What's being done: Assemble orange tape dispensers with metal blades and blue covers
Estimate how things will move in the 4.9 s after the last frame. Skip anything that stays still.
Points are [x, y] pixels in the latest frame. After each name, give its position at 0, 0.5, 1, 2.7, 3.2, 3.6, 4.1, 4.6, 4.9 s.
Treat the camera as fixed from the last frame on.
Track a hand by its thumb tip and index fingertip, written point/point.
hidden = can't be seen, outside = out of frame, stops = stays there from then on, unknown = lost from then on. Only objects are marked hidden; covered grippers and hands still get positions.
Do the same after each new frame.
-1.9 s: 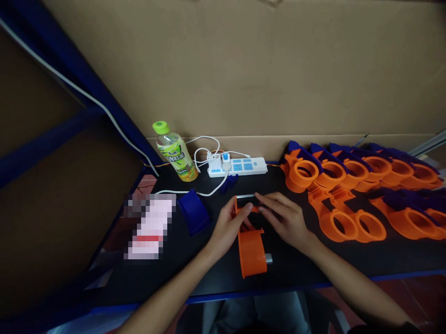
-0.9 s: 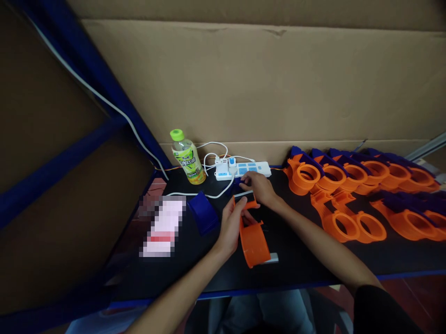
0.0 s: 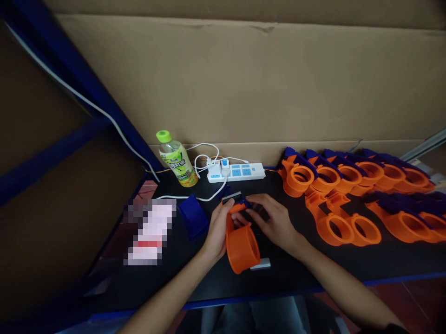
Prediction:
orange tape dispenser body: [242, 242] [244, 247] [242, 249] [237, 221] [240, 219] [242, 217] [245, 215] [247, 219] [248, 221]
blue dispenser cover: [193, 215] [193, 215] [193, 215] [191, 204] [206, 202] [220, 200] [238, 197] [242, 198] [243, 199]
left hand: [236, 198]/[239, 205] [236, 201]/[244, 214] [241, 208]/[240, 212] [224, 195]/[232, 195] unknown
right hand: [251, 213]/[246, 203] [253, 214]/[247, 204] [256, 218]/[250, 208] [180, 217]/[160, 208] unknown

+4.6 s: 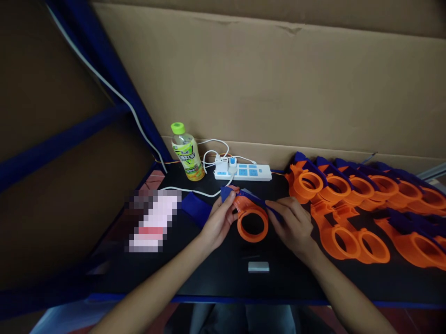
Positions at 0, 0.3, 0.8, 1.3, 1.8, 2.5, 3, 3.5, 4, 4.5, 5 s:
orange tape dispenser body: [251, 220] [252, 222] [253, 220] [254, 219] [255, 223] [254, 230] [257, 229] [266, 231] [396, 267] [427, 257] [406, 250]
blue dispenser cover: [247, 198] [249, 199] [248, 199] [248, 198] [249, 199] [253, 211] [260, 216] [262, 214] [379, 220] [416, 228] [390, 224]
left hand: [233, 193]/[238, 191] [234, 194]/[240, 191] [236, 195]/[238, 191] [237, 196]/[236, 189] [237, 198]/[238, 192] [244, 206]/[240, 191] [252, 220]/[244, 193] [250, 211]/[243, 193] [248, 207]/[251, 197] [245, 207]/[250, 207] [247, 211]/[251, 211]
right hand: [270, 212]/[265, 204] [269, 214]/[264, 206] [268, 212]/[263, 209] [269, 213]/[263, 211] [270, 210]/[263, 208] [263, 207]/[257, 200] [263, 207]/[258, 203] [264, 208]/[259, 197] [349, 246]/[395, 225] [410, 255]/[431, 238] [390, 250]/[396, 233]

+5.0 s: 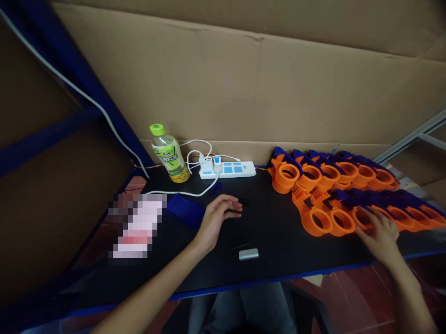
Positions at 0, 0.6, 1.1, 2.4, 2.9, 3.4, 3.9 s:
orange tape dispenser body: [339, 217] [338, 217] [299, 232] [226, 227] [218, 240] stops
serrated metal blade: hidden hidden hidden [251, 251] [254, 212] [250, 200] [256, 201]
left hand: [233, 202]/[237, 202] [236, 202]/[240, 204] [256, 234]/[259, 204] [216, 186]/[223, 212] [226, 194]/[222, 221] [228, 197]/[223, 219] [229, 199]/[224, 222]
right hand: [355, 222]/[359, 208] [338, 235]/[338, 228] [314, 268]/[313, 262] [258, 257]/[257, 260] [262, 219]/[264, 221] [255, 204]/[257, 208] [262, 204]/[264, 209]

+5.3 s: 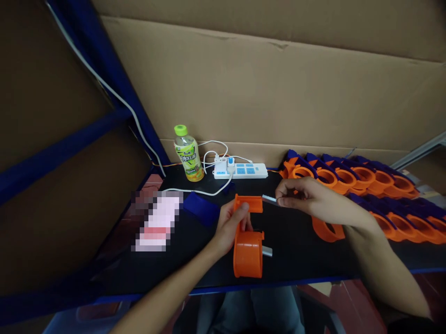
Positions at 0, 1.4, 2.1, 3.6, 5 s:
orange tape dispenser body: [247, 245] [251, 244] [249, 229] [243, 245] [242, 233]
small blue clip: hidden [231, 187] [231, 187] [231, 185] [255, 193]
serrated metal blade: [270, 199] [252, 199] [244, 188] [250, 197] [240, 190]
left hand: [247, 202]/[244, 218] [260, 205]/[256, 214] [247, 193]/[242, 207] [253, 198]/[256, 206] [239, 188]/[249, 198]
right hand: [278, 202]/[281, 206] [257, 200]/[259, 202] [261, 202]/[257, 195] [233, 187]/[231, 183] [259, 187]/[253, 192]

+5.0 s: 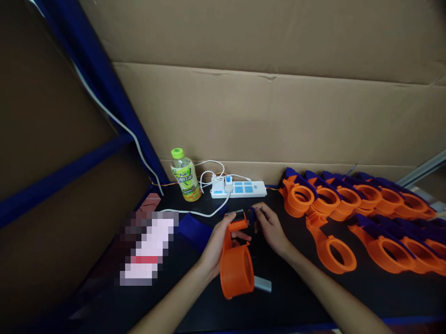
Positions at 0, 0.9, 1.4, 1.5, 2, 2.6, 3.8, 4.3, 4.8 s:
orange tape dispenser body: [236, 263] [238, 259] [235, 266] [236, 266] [236, 266] [236, 269] hidden [249, 234] [250, 248]
blue dispenser cover: [195, 231] [195, 231] [195, 231] [195, 231] [195, 231] [195, 231] [195, 231] [188, 227] [187, 209]
small blue clip: [252, 215] [245, 215] [242, 218] [242, 218] [244, 218] [240, 219] hidden hidden hidden
left hand: [234, 211]/[245, 221] [233, 211]/[243, 220] [234, 213]/[244, 223] [234, 213]/[243, 221] [242, 224]/[242, 221] [242, 225]/[242, 224] unknown
right hand: [255, 209]/[250, 213] [246, 222]/[242, 207] [251, 228]/[244, 213] [251, 227]/[244, 214] [251, 228]/[248, 220] [249, 232]/[246, 222] [218, 253]/[203, 243] [180, 228]/[177, 225] [202, 205]/[199, 204]

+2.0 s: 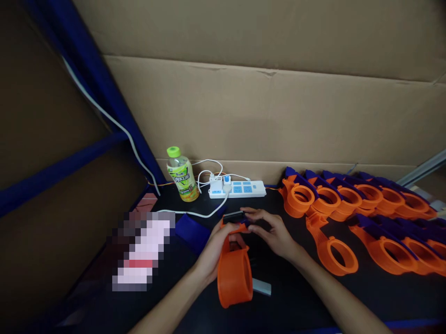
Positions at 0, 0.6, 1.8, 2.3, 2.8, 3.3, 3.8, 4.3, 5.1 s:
orange tape dispenser body: [234, 270] [235, 273] hidden [247, 237] [248, 252] [257, 237] [260, 246] stops
blue dispenser cover: [192, 233] [192, 233] [192, 233] [184, 230] [183, 211] [249, 213] [252, 220] [256, 231] [260, 238]
right hand: [250, 230]/[247, 221] [248, 234]/[245, 224] [215, 257]/[199, 247] [176, 230]/[173, 226] [198, 206]/[196, 205] [263, 218]/[260, 211] [262, 232]/[252, 219] [262, 225]/[258, 221] [263, 225]/[261, 223]

